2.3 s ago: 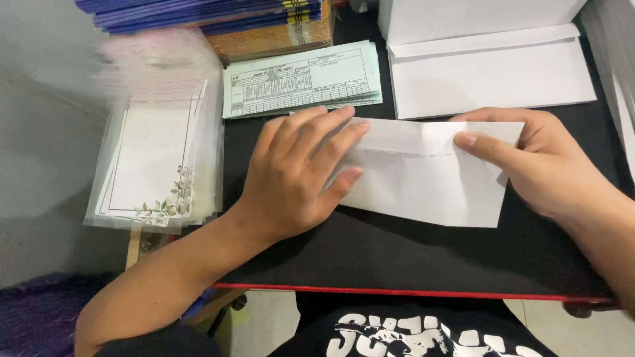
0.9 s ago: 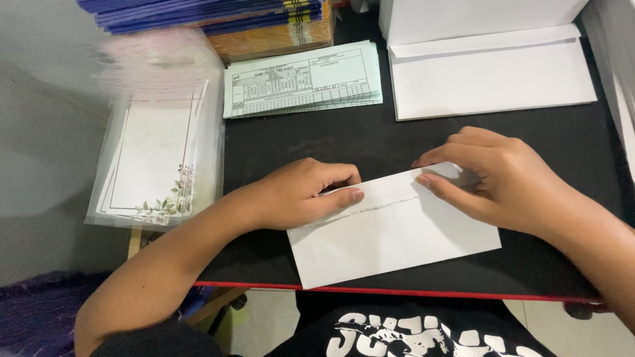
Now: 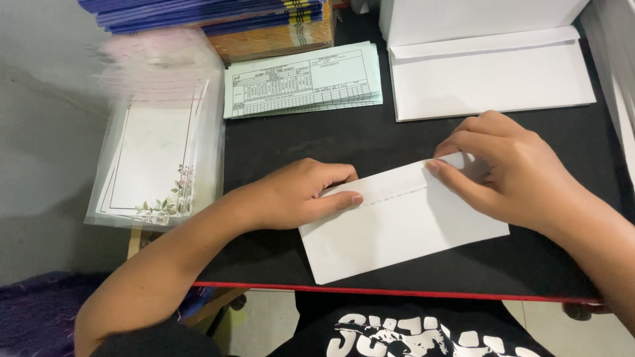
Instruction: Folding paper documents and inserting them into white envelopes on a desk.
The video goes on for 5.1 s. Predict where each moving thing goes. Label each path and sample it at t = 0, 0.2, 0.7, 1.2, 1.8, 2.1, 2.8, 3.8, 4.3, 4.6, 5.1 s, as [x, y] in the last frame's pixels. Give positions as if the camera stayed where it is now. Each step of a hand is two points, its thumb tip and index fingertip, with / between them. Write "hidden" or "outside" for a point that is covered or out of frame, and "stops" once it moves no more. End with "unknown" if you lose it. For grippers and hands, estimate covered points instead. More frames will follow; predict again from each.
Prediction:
white envelope: [399, 215] [398, 223] [407, 215] [407, 214] [400, 228] [405, 212] [402, 201] [395, 182] [404, 194] [407, 195] [429, 179]
left hand: [359, 198]/[344, 206] [360, 205]/[348, 211] [359, 202]/[342, 205] [359, 200]/[347, 204] [358, 206]/[348, 212] [343, 195]/[339, 203] [338, 156]/[349, 146] [313, 122]/[309, 115] [329, 135]/[330, 125] [365, 180]/[371, 134] [372, 216]/[388, 143]
right hand: [433, 168]/[437, 163] [424, 186]/[425, 175] [432, 166]/[440, 162] [425, 175]/[429, 167] [423, 181]/[439, 179] [431, 165]/[450, 166] [423, 190]/[410, 151] [442, 171]/[422, 132] [436, 182]/[415, 144] [440, 184]/[418, 146] [466, 155]/[468, 103]

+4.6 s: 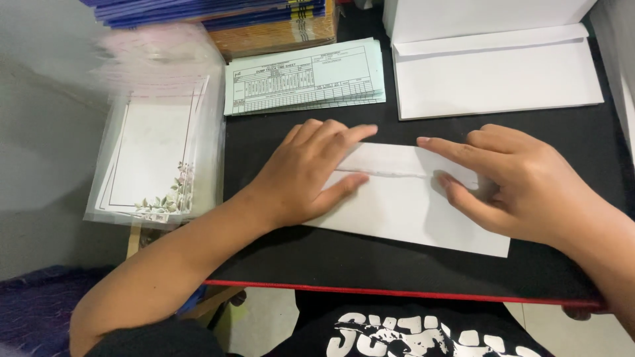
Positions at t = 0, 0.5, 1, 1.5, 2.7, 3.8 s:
white envelope: [409, 194] [431, 178] [476, 96] [516, 67] [502, 69] [502, 69]
left hand: [366, 178]/[372, 131] [372, 215]/[390, 141] [407, 150]/[425, 69] [471, 121]/[464, 44] [364, 193]/[367, 142] [258, 96]/[280, 83]
right hand: [443, 183]/[421, 144] [469, 154]/[473, 101] [423, 236]/[418, 218] [422, 230]/[416, 213] [401, 233]/[384, 175] [404, 235]/[382, 175]

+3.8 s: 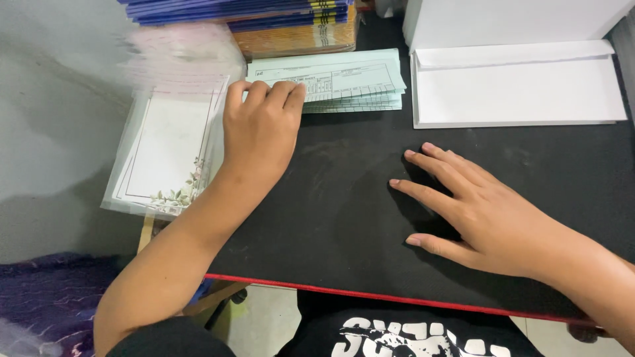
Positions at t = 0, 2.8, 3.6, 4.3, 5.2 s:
white envelope: hidden outside [426, 180] [405, 210] [405, 211]
left hand: [277, 98]/[298, 87] outside [362, 197]/[359, 201] [353, 168]/[359, 165] [348, 150]/[347, 168]
right hand: [413, 243]/[395, 182] [418, 234]/[404, 173] [582, 115]/[489, 100] [426, 193]/[421, 180] [428, 188]/[426, 176]

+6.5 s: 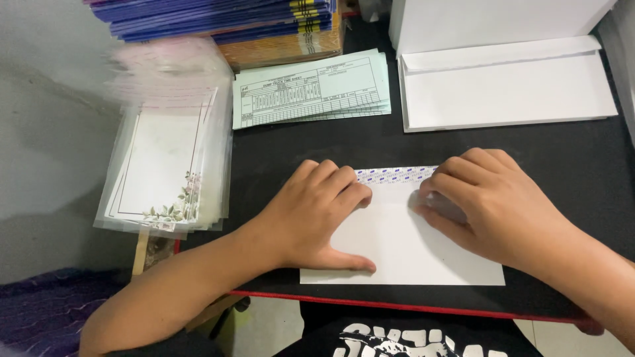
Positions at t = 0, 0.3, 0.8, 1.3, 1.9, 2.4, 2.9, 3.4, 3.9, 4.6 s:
folded green time sheet: [310, 87] [310, 87] [310, 87] [310, 87] [310, 87] [310, 87] [310, 87] [310, 87] [311, 85] [408, 168]
left hand: [378, 273]/[356, 205] [373, 281]/[353, 213] [374, 282]/[341, 194] [385, 265]/[333, 204] [397, 254]/[348, 205] [401, 269]/[346, 210] [400, 268]/[348, 204] [345, 158]/[332, 141] [290, 108]/[293, 109] [336, 177]/[354, 174]
right hand: [418, 208]/[428, 196] [411, 240]/[440, 203] [408, 249]/[454, 217] [403, 245]/[440, 199] [403, 246]/[433, 206] [403, 238]/[437, 204] [403, 238]/[426, 204] [404, 238]/[418, 204] [409, 229]/[410, 201] [424, 202]/[409, 186]

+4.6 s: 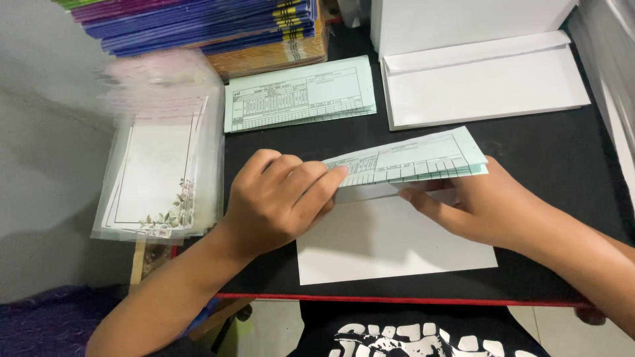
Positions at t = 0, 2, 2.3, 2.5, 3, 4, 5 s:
white envelope: [394, 231] [385, 222] stops
folded green time sheet: [392, 164] [383, 212] [382, 212] [380, 212] [382, 198] [383, 209] [398, 153]
left hand: [321, 174]/[338, 171] [356, 226]/[343, 223] [354, 228]/[341, 226] [354, 227]/[340, 225] [350, 211]/[353, 212] [352, 216]/[357, 218] [379, 266]/[352, 191]

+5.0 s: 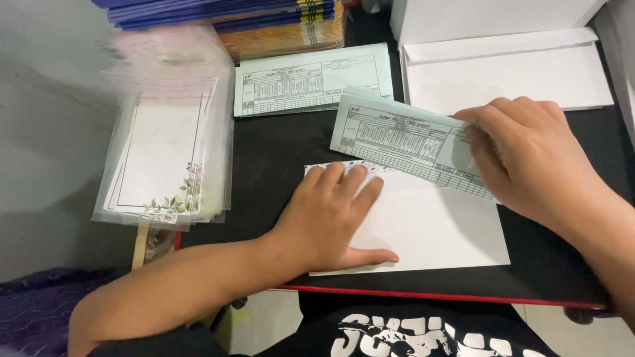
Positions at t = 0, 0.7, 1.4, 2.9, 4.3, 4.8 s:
white envelope: [404, 217] [406, 217] [410, 218] [398, 231] [385, 212] [387, 207]
folded green time sheet: [422, 146] [412, 152] [411, 156] [477, 75] [395, 159] [388, 162]
left hand: [399, 260]/[373, 183] [401, 258]/[353, 199] [406, 260]/[358, 204] [377, 223]/[375, 205] [363, 178]/[362, 182] [362, 171]/[357, 176]
right hand: [480, 133]/[462, 122] [459, 138]/[440, 118] [455, 140]/[434, 123] [499, 107]/[515, 110] [452, 171]/[427, 130] [436, 177]/[417, 139]

